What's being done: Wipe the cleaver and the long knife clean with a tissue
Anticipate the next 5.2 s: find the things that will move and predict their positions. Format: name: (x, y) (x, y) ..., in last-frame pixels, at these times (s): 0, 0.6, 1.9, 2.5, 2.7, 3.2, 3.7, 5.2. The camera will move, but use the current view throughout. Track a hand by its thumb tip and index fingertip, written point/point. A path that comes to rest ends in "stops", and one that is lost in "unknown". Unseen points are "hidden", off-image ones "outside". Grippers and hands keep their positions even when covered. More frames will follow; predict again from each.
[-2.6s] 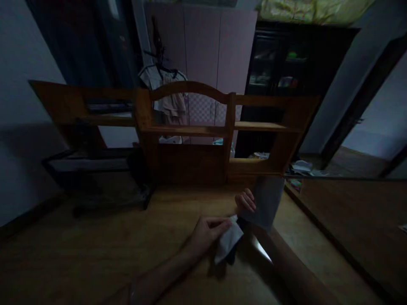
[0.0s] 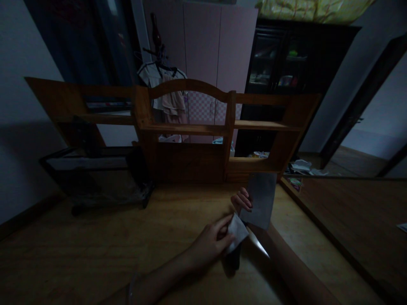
cleaver with black handle: (256, 212) (256, 212) (259, 210) (269, 205) (273, 204) (271, 206) stops
white tissue: (237, 232) (238, 232) (236, 231) (235, 235) (237, 235) (238, 238) (238, 238) (236, 242)
left hand: (237, 237)/(239, 217) (237, 236)/(242, 222) (235, 239)/(241, 221) (234, 239)/(241, 226) (235, 244)/(243, 227) (234, 246)/(242, 232) (235, 248)/(243, 234) (237, 237)/(242, 231)
right hand: (245, 193)/(249, 199) (245, 192)/(250, 199) (248, 194)/(251, 198) (265, 184)/(265, 194) (270, 184)/(270, 193) (269, 182)/(267, 194) (265, 184)/(264, 194) (262, 185)/(263, 195)

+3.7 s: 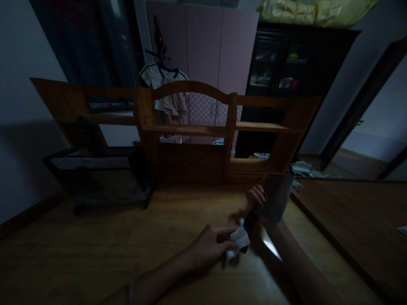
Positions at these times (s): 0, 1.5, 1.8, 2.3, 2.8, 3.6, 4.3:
cleaver with black handle: (271, 207) (270, 207) (270, 207) (273, 205) (277, 206) (256, 216) hidden
white tissue: (238, 239) (237, 242) (240, 242) (236, 236) (234, 234) (234, 235) (228, 229)
left hand: (236, 249)/(244, 234) (238, 238)/(243, 232) (238, 248)/(243, 234) (233, 242)/(239, 228) (232, 239)/(238, 227) (236, 230)/(241, 232) (231, 223)/(234, 224)
right hand: (265, 185)/(265, 196) (263, 186)/(264, 196) (263, 187)/(263, 196) (269, 192)/(268, 198) (268, 187)/(269, 196) (244, 193)/(249, 202) unknown

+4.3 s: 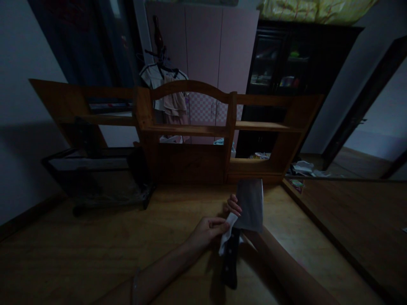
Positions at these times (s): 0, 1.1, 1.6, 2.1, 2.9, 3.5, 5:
cleaver with black handle: hidden (247, 219) (247, 219) (247, 219) (253, 216) (254, 212) (249, 210)
white tissue: (228, 230) (228, 228) (228, 228) (228, 228) (231, 227) (242, 233) (243, 233)
left hand: (230, 224)/(234, 226) (229, 221)/(234, 221) (229, 221)/(234, 221) (229, 222)/(234, 221) (230, 223)/(232, 217) (234, 237)/(245, 225) (235, 239)/(242, 227)

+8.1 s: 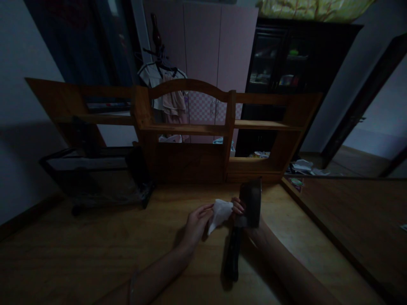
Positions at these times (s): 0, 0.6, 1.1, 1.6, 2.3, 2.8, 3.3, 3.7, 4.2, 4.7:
cleaver with black handle: (248, 215) (253, 213) (256, 213) (256, 214) (255, 215) (249, 213) (248, 214) (247, 214) (249, 214) (251, 214)
white tissue: (220, 213) (220, 213) (220, 209) (221, 212) (227, 226) (237, 242) (236, 243) (236, 242) (236, 240) (236, 236)
left hand: (216, 210)/(215, 205) (216, 209)/(215, 202) (214, 207)/(214, 201) (219, 209)/(220, 203) (229, 221)/(235, 228) (227, 221)/(242, 235) (228, 223)/(241, 231) (226, 222)/(239, 231) (224, 219)/(237, 228) (225, 219)/(238, 226)
right hand: (238, 199)/(241, 204) (244, 195)/(248, 199) (246, 190)/(250, 197) (247, 190)/(250, 197) (242, 192)/(246, 198) (233, 196)/(236, 201) unknown

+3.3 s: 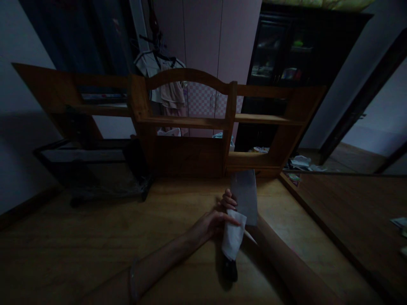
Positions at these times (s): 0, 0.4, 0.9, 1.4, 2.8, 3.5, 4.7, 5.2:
white tissue: (233, 234) (234, 233) (234, 231) (233, 228) (237, 219) (222, 212) (232, 233) (225, 227)
left hand: (226, 215)/(238, 223) (224, 214)/(237, 223) (222, 212)/(234, 220) (222, 211)/(236, 218) (234, 234)/(246, 222) (224, 211)/(228, 205) (225, 210)/(231, 215) (223, 209)/(230, 214)

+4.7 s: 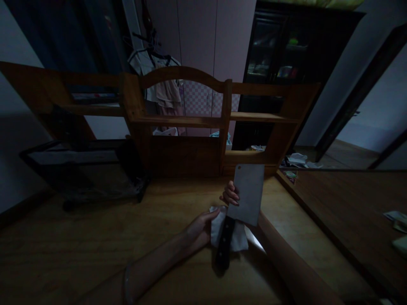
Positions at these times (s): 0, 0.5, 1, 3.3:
white tissue: (230, 232) (222, 226) (227, 232) (228, 238)

